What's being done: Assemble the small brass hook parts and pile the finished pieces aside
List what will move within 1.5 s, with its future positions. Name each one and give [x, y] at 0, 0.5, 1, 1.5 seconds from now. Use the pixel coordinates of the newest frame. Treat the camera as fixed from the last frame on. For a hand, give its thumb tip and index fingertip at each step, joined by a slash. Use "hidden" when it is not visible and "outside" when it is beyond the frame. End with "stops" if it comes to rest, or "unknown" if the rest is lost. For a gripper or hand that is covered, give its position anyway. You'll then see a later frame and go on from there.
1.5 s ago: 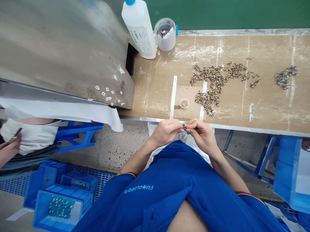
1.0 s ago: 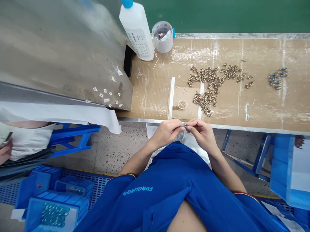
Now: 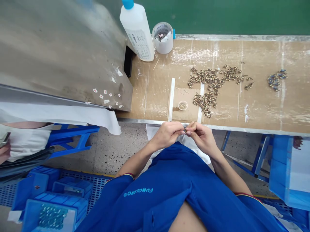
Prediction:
right hand: [186, 131]/[188, 136] [187, 129]/[182, 127] [188, 130]/[187, 129] [190, 130]/[190, 131]

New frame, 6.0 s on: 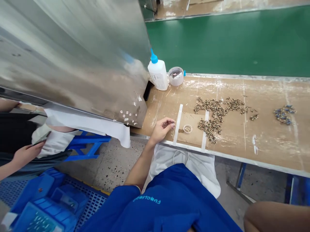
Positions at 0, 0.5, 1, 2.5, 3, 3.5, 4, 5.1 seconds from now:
small blue-grey insert piece: [174, 123] [176, 124] [182, 130] [184, 135] [185, 134] [185, 135] [184, 135] [183, 137]
left hand: [176, 125]/[174, 124] [176, 125]/[176, 123] [182, 131]/[182, 131] [187, 135]/[182, 137] [188, 136]/[183, 137] [188, 135]/[183, 138] [188, 136]/[182, 137] [184, 136]/[184, 137]

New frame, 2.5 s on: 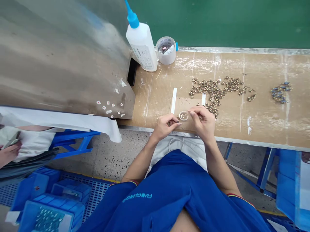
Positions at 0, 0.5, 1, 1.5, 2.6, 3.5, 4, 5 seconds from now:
wooden toothpick: [186, 113] [184, 120] [184, 121] [186, 115] stops
small brass hook: hidden hidden hidden hidden [201, 99] [183, 124] stops
right hand: [190, 112]/[186, 115] [189, 117]/[184, 120] [186, 119]/[182, 122] [189, 115]/[186, 117] [199, 101]/[200, 103] [182, 125]/[182, 124] [183, 126]/[182, 129] [183, 124]/[183, 126]

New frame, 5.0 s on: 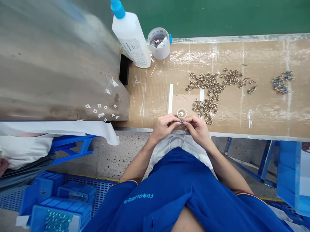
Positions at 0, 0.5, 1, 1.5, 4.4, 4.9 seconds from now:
left hand: [181, 123]/[181, 124] [180, 124]/[178, 129] [179, 122]/[178, 127] [180, 122]/[180, 126] [129, 139]/[130, 132] [171, 117]/[170, 117]
right hand: [181, 122]/[182, 124] [181, 125]/[183, 128] [179, 123]/[180, 126] [181, 122]/[181, 124] [272, 102]/[267, 106] [269, 110]/[267, 113]

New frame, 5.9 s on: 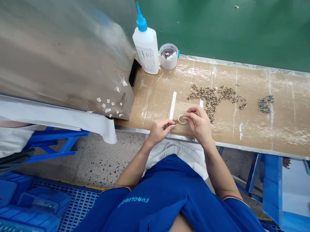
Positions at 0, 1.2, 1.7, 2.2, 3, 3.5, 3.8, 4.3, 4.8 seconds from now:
wooden toothpick: [183, 118] [183, 127] [181, 128] [191, 123] [183, 120] [182, 119] [186, 123] [182, 128] [181, 127]
left hand: [175, 125]/[174, 127] [179, 129]/[177, 132] [179, 128]/[177, 131] [179, 128]/[178, 130] [174, 130]/[175, 129] [176, 128]/[176, 129] [179, 130]/[179, 131] stops
right hand: [185, 116]/[182, 119] [187, 125]/[184, 126] [187, 126]/[183, 127] [196, 123]/[192, 123] [187, 121]/[183, 121] [187, 117]/[183, 120] [194, 122]/[189, 124] [188, 125]/[184, 128] [185, 126]/[182, 129]

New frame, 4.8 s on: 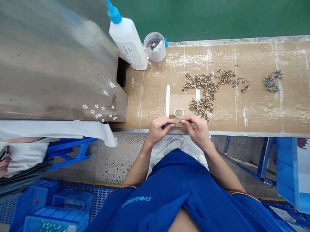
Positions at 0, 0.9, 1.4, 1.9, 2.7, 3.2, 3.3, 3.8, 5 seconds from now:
wooden toothpick: [178, 122] [177, 113] stops
small blue-grey insert piece: [174, 123] [172, 122] [170, 122] [170, 84] [181, 77] [181, 79] [181, 80] [181, 82] [179, 83]
small brass hook: hidden hidden hidden hidden [185, 73] [183, 75] [183, 77] [183, 81] [181, 83]
left hand: [175, 124]/[175, 126] [173, 122]/[173, 123] [171, 122]/[171, 123] [170, 87]/[169, 90] [181, 79]/[181, 82] [181, 80]/[180, 83] [181, 80]/[180, 84] [178, 84]/[179, 86] [180, 85]/[178, 90]
right hand: [181, 120]/[178, 123] [185, 114]/[182, 110] [205, 92]/[203, 95] [199, 86]/[196, 90] [184, 72]/[185, 76] [181, 75]/[182, 79] [182, 76]/[182, 80] [182, 81]/[181, 85] [183, 81]/[182, 86]

